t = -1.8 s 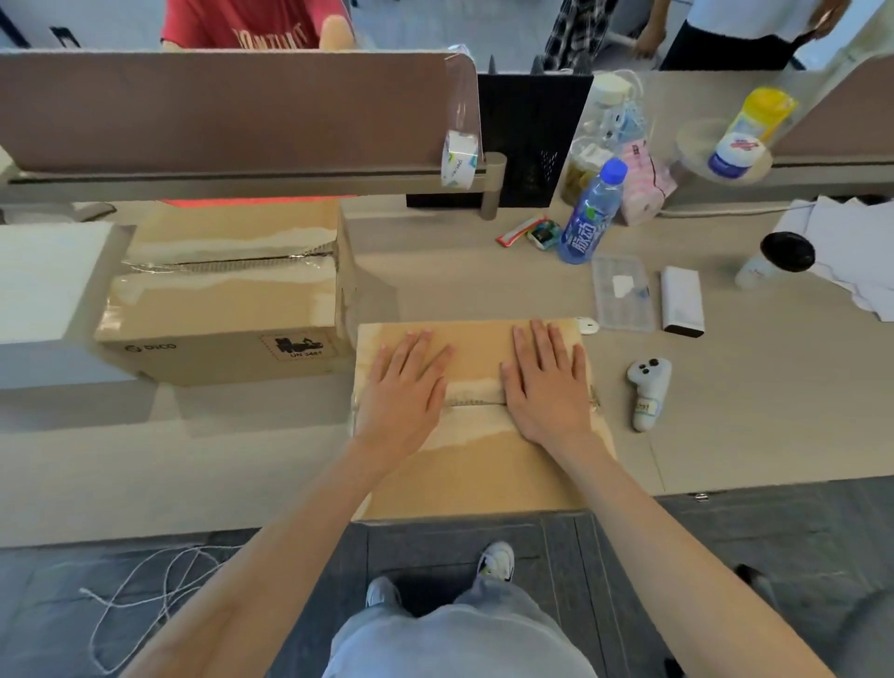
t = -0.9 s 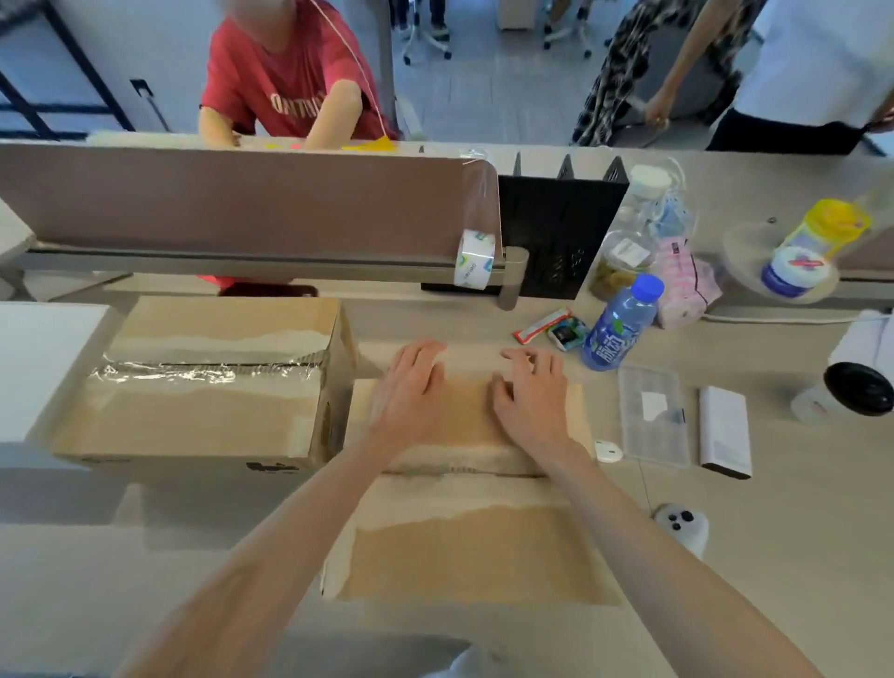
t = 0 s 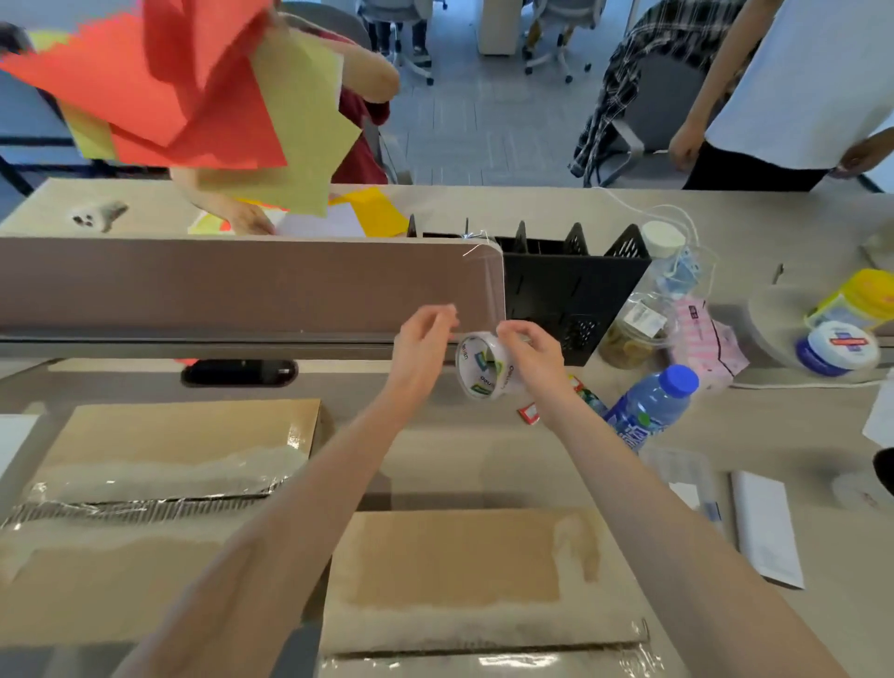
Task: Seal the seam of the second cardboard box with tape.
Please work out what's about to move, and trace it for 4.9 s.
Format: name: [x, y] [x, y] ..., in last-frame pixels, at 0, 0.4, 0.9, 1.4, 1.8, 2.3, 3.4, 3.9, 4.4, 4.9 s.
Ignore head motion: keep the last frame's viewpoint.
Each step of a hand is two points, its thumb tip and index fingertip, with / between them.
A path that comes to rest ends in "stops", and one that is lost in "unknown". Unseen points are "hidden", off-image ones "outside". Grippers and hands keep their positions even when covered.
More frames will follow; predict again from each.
roll of clear tape: [483, 365] [485, 372] [546, 361] [553, 576] outside outside [425, 671] [430, 663] [436, 649] [441, 642]
left hand: [449, 309]/[459, 317] [475, 244]/[471, 254] [556, 200]/[551, 209] [448, 468]/[436, 470] outside outside [267, 666]/outside [273, 666]/[289, 665] [316, 654]/[324, 664] outside/[315, 671]
right hand: [501, 327]/[496, 330] [507, 334]/[496, 335] [571, 314]/[560, 317] [539, 527]/[532, 504] outside/[383, 643] [345, 654]/[384, 652] [368, 630]/[378, 649] [365, 631]/[381, 644] [363, 633]/[382, 635] [365, 629]/[384, 631]

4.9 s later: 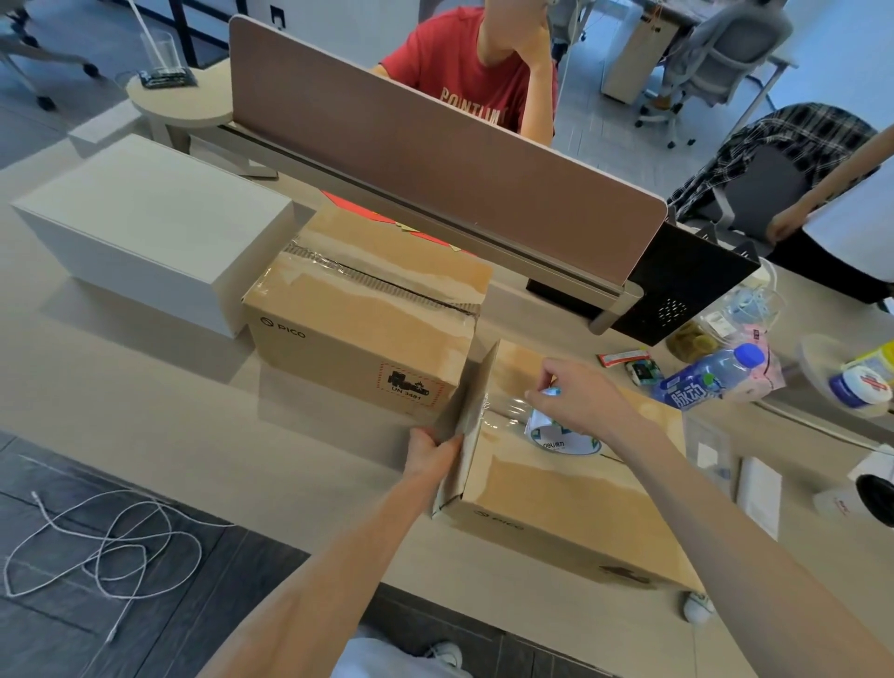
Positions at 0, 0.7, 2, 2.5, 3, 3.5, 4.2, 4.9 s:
roll of clear tape: [563, 428] [587, 420] [861, 551] [856, 554] [836, 554] [824, 559] [823, 561] [795, 585]
left hand: [465, 437]/[445, 434] [537, 453]/[517, 370] [575, 466]/[549, 382] [573, 466]/[546, 383] [570, 464]/[544, 383] [568, 465]/[541, 383] [585, 466]/[571, 404] [699, 542]/[698, 483]
right hand: [529, 392]/[544, 395] [558, 378]/[595, 413] [751, 480]/[814, 513] [754, 483]/[805, 518] [735, 486]/[790, 516] [724, 492]/[780, 520] [716, 488]/[755, 523] [714, 520]/[685, 544]

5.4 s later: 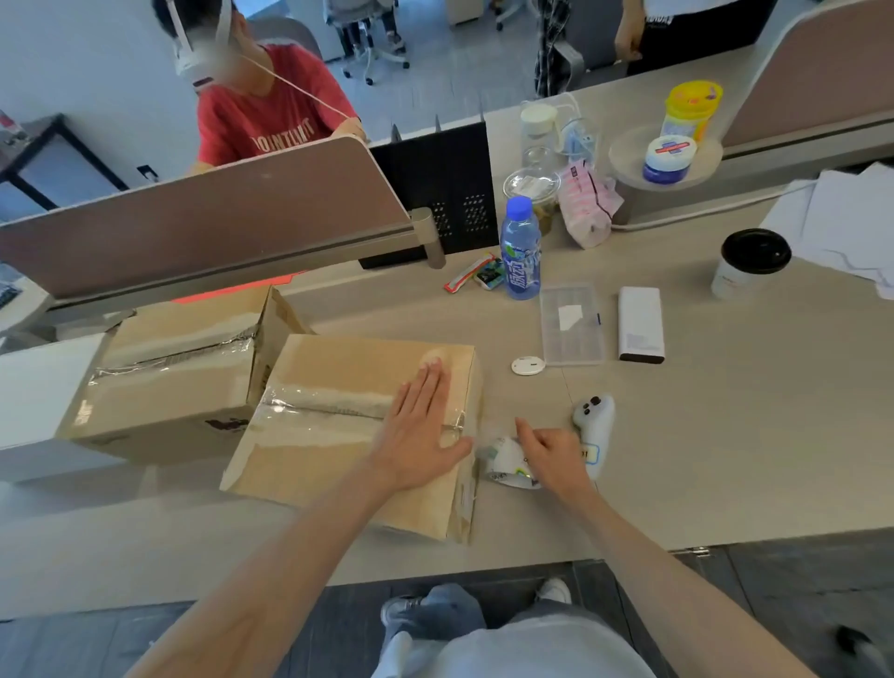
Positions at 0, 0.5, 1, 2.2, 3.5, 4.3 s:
small white oval cutter: [527, 365] [527, 365] [527, 365] [530, 397] [483, 437] [491, 465]
left hand: [471, 434]/[442, 364] [468, 432]/[434, 361] [466, 442]/[440, 357] [465, 402]/[443, 364] stops
right hand: [516, 421]/[541, 460] [572, 406]/[587, 417] [577, 388]/[592, 388] [527, 395]/[528, 391] [480, 429]/[480, 434] [482, 461]/[481, 464]

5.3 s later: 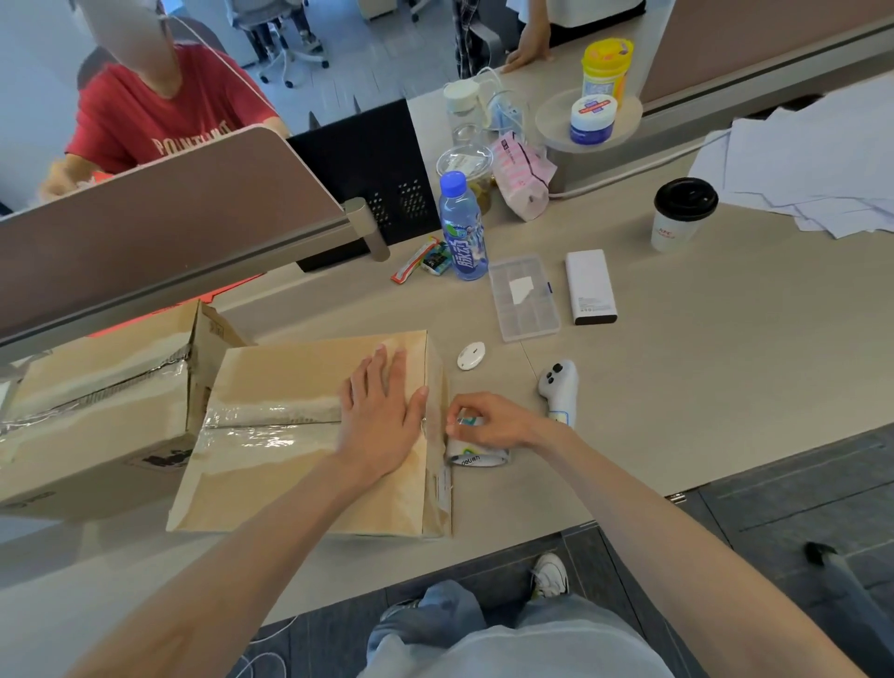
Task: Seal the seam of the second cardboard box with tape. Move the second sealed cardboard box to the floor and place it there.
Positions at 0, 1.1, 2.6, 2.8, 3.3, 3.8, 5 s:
brown cardboard box: [316, 435] [316, 435] [316, 435] [316, 435] [316, 435] [316, 435] [292, 448]
roll of clear tape: [478, 442] [430, 359] [277, 202] [287, 203] [294, 207] stops
left hand: [421, 387]/[396, 352] [396, 308]/[398, 310] [224, 97]/[220, 113] [240, 97]/[233, 108] [261, 112]/[247, 128] [221, 142]/[193, 136] [240, 422]/[249, 427]
right hand: [449, 429]/[453, 427] [415, 322]/[419, 323] [282, 165]/[288, 169] [293, 169]/[298, 174] [291, 176]/[312, 186] [282, 146]/[311, 126] [366, 409]/[413, 413]

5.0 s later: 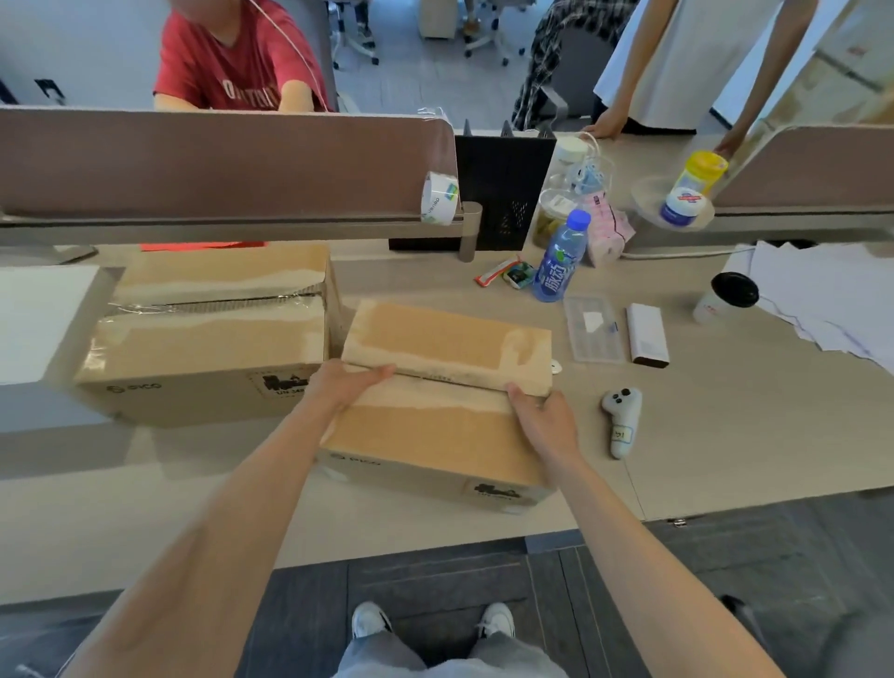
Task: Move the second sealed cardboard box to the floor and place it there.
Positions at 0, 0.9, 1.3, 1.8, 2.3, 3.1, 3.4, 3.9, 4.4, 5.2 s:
brown cardboard box: [440, 398] [326, 617] outside outside outside outside outside outside outside outside
left hand: [402, 363]/[367, 373] outside outside outside unknown
right hand: [510, 381]/[530, 396] [389, 541]/[406, 530] outside outside outside outside outside outside outside outside

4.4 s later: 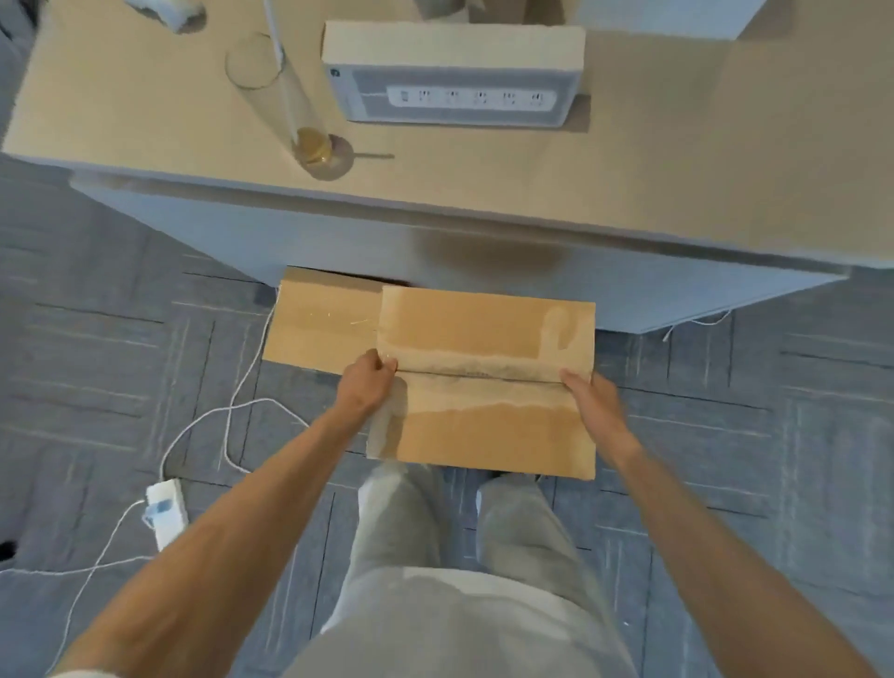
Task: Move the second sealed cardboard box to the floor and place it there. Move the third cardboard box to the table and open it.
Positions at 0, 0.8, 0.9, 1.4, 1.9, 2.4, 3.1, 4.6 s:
brown cardboard box: [483, 380] [484, 359] [481, 352] [473, 338] [473, 338] [473, 338] [473, 338] hidden
left hand: [390, 359]/[382, 375] [427, 334]/[422, 343] [426, 331]/[420, 335] [452, 355]/[445, 337] [837, 396]/[828, 365] outside outside outside
right hand: [559, 369]/[557, 372] [532, 360]/[533, 361] [527, 352]/[531, 355] [536, 389]/[545, 385] [877, 468]/[886, 453] outside outside outside

